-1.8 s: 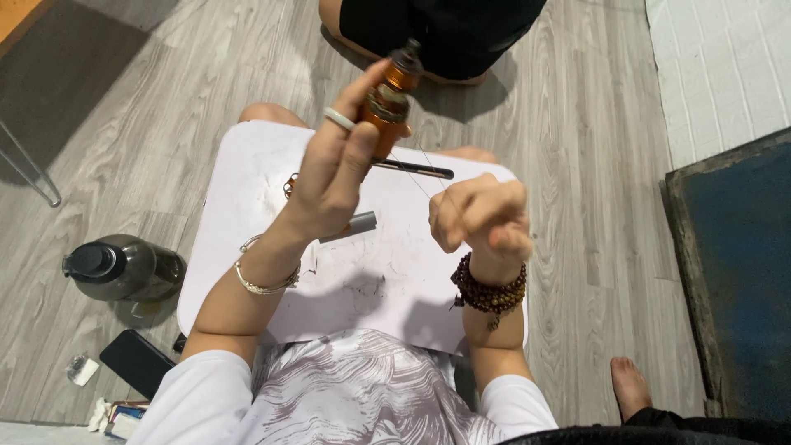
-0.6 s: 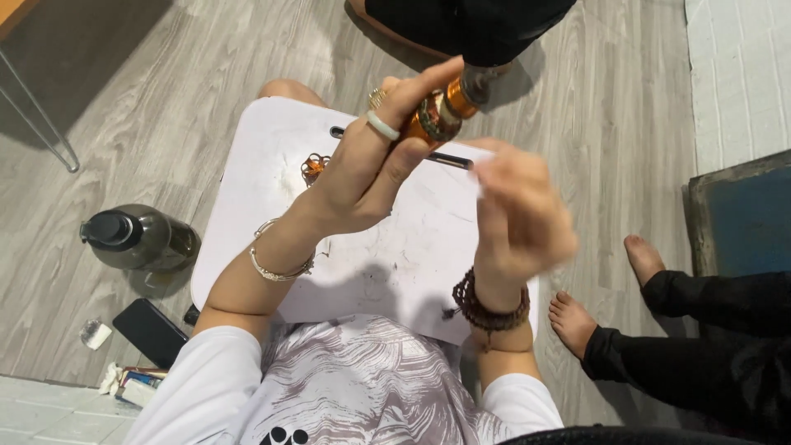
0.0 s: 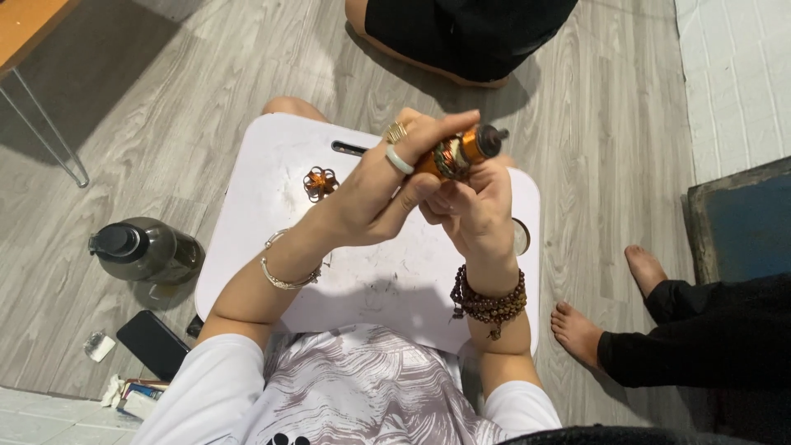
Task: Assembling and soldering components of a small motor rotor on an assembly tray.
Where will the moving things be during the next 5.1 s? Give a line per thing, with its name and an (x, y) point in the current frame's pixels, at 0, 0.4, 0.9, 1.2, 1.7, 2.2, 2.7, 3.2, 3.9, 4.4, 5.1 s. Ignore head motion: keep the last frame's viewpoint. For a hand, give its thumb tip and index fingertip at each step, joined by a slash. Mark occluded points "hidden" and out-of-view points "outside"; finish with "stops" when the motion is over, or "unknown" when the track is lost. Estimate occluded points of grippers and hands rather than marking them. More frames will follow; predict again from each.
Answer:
copper-wound motor rotor: (450, 157) (444, 154) (418, 152) (402, 156) (370, 135) (347, 128) (307, 73) (339, 71) (413, 136) (416, 137) (454, 157)
left hand: (429, 182)/(464, 116) (425, 177)/(459, 107) (395, 179)/(434, 103) (386, 176)/(418, 106) (348, 157)/(371, 72) (327, 151)/(352, 58) (280, 88)/(301, 3) (312, 72)/(344, 6) (385, 137)/(431, 83) (388, 136)/(435, 87) (433, 166)/(484, 124)
right hand: (445, 184)/(441, 187) (450, 178)/(428, 176) (421, 166)/(410, 183) (389, 165)/(388, 178) (381, 150)/(382, 162) (380, 146)/(391, 158) (387, 169)/(394, 177) (535, 157)/(531, 154) (422, 186)/(426, 193) (427, 184)/(432, 186) (467, 179)/(474, 179)

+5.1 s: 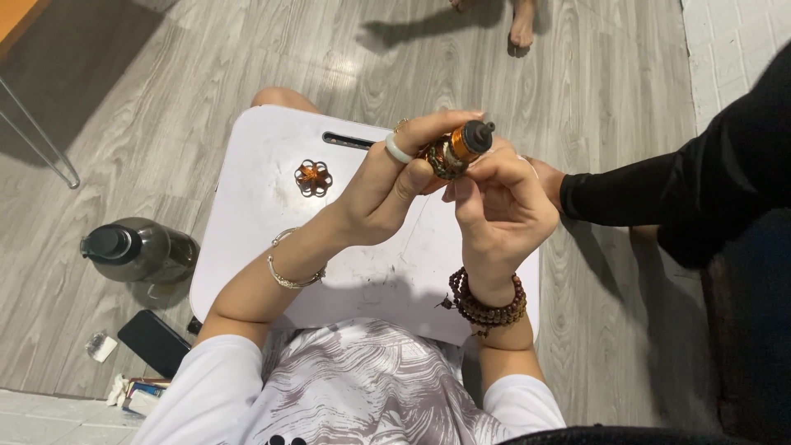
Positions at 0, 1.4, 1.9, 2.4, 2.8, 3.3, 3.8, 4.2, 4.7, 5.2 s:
copper-wound motor rotor: (447, 156) (453, 159) (455, 166) (445, 142) (432, 134) (431, 131) (416, 108) (416, 105) (389, 91) (369, 90)
left hand: (425, 167)/(480, 118) (431, 167)/(483, 122) (435, 171)/(482, 127) (429, 155)/(464, 105) (419, 129)/(453, 84) (415, 137)/(446, 86) (402, 106)/(432, 58) (399, 90)/(429, 64) (365, 77)/(393, 47) (351, 71)/(373, 43)
right hand: (462, 177)/(470, 177) (463, 171)/(472, 177) (464, 178)/(475, 173) (457, 158)/(465, 158) (458, 169)/(457, 169) (459, 180)/(458, 177) (469, 176)/(448, 181) (522, 186)/(489, 210) (555, 186)/(544, 199) (577, 161)/(558, 170)

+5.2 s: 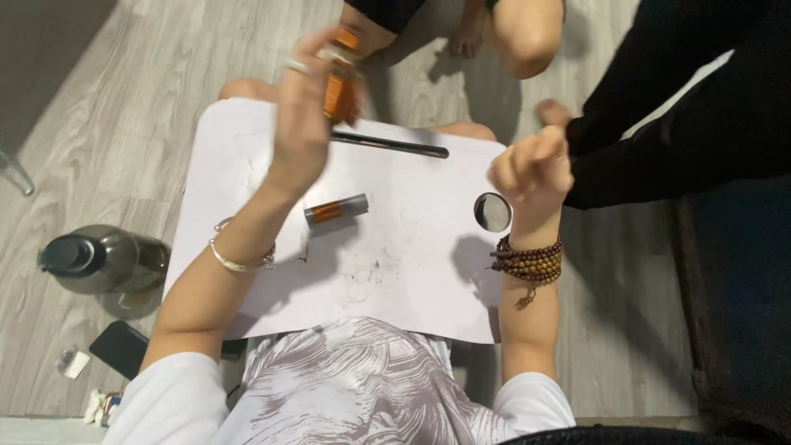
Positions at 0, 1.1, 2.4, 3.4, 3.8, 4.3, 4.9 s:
copper-wound motor rotor: (340, 82) (375, 98) (365, 115) (311, 64) (391, 168) (422, 159) (425, 158)
left hand: (319, 63)/(341, 31) (356, 85)/(376, 46) (343, 102)/(364, 61) (295, 33)/(315, 42) (393, 143)/(412, 118) (400, 161)/(417, 124) (403, 149)/(407, 142)
right hand: (557, 150)/(538, 160) (383, 136)/(385, 128) (429, 179)/(430, 185) (510, 191)/(508, 189) (390, 182)/(396, 145) (418, 172)/(424, 147) (439, 200)/(421, 145)

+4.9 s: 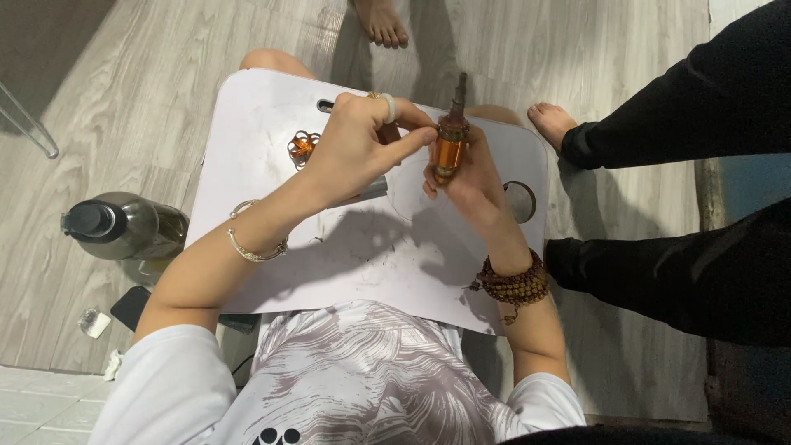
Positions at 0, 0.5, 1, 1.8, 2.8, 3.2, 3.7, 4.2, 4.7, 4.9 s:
copper-wound motor rotor: (451, 146) (445, 149) (445, 152) (446, 152) (485, 139) (510, 141) (520, 141) (521, 146) (539, 156) (516, 172)
left hand: (430, 135)/(435, 128) (435, 151)/(430, 146) (429, 149)/(424, 151) (405, 162)/(400, 163) (334, 159)/(335, 155) (301, 142)/(295, 143) (226, 136)/(230, 135) (202, 134)/(204, 130) (284, 106)/(293, 101) (399, 175)/(408, 166)
right hand: (464, 191)/(447, 131) (468, 158)/(435, 134) (458, 148)/(434, 128) (457, 146)/(439, 129) (498, 134)/(485, 116) (525, 132)/(513, 117) (536, 129)/(518, 116) (540, 132)/(523, 122) (568, 149)/(539, 115) (548, 163)/(517, 130)

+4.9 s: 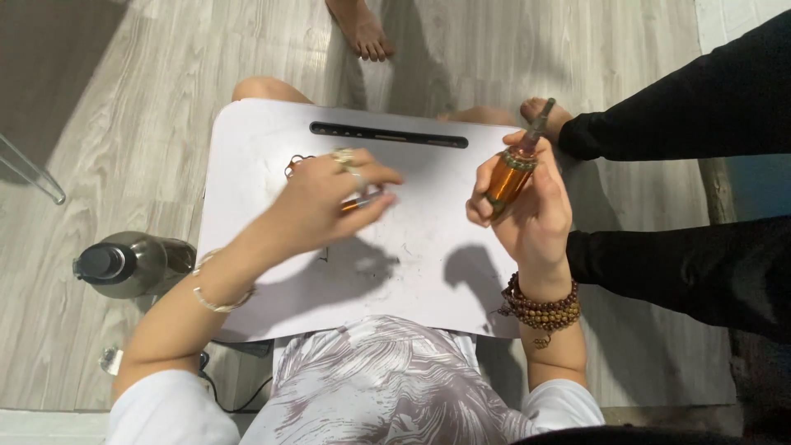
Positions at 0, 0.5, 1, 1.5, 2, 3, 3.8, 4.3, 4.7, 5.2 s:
copper-wound motor rotor: (510, 177) (475, 197) (461, 202) (458, 204) (471, 165) (480, 157) (472, 158) (483, 145) (489, 142) (483, 135)
left hand: (395, 192)/(403, 182) (457, 214)/(459, 217) (450, 199)/(458, 198) (451, 188)/(446, 181) (455, 187)/(442, 175) (449, 165)/(451, 163) (448, 172)/(444, 172) (434, 163)/(448, 162) (441, 162)/(444, 185) (418, 167)/(404, 173)
right hand: (542, 166)/(508, 136) (504, 191)/(473, 159) (485, 198)/(459, 166) (476, 195)/(456, 171) (490, 166)/(465, 132) (495, 164)/(491, 113) (485, 170)/(478, 119) (498, 156)/(493, 106) (502, 154)/(497, 105) (477, 159)/(491, 104)

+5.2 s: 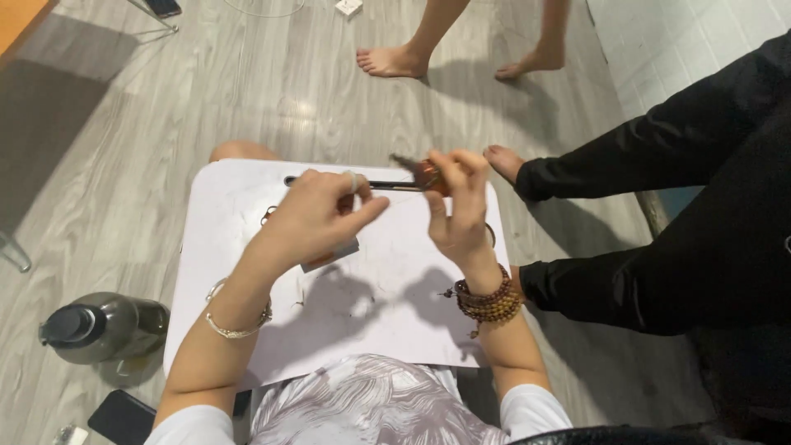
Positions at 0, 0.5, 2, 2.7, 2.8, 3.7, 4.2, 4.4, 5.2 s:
copper-wound motor rotor: (431, 176) (467, 156) (490, 154) (426, 188) (425, 187) (423, 186) (436, 176) (448, 168) (514, 146)
left hand: (380, 206)/(368, 213) (363, 202)/(369, 220) (306, 176)/(311, 177) (396, 189)/(404, 177) (395, 187)/(399, 178) (378, 176)/(375, 182) (355, 163)/(353, 169) (336, 153)/(332, 159) (253, 117)/(249, 116)
right hand: (429, 195)/(435, 150) (466, 179)/(471, 132) (508, 155)/(495, 120) (413, 193)/(422, 154) (413, 192)/(422, 153) (414, 185)/(419, 154) (431, 174)/(436, 143) (445, 171)/(451, 141) (515, 145)/(522, 119)

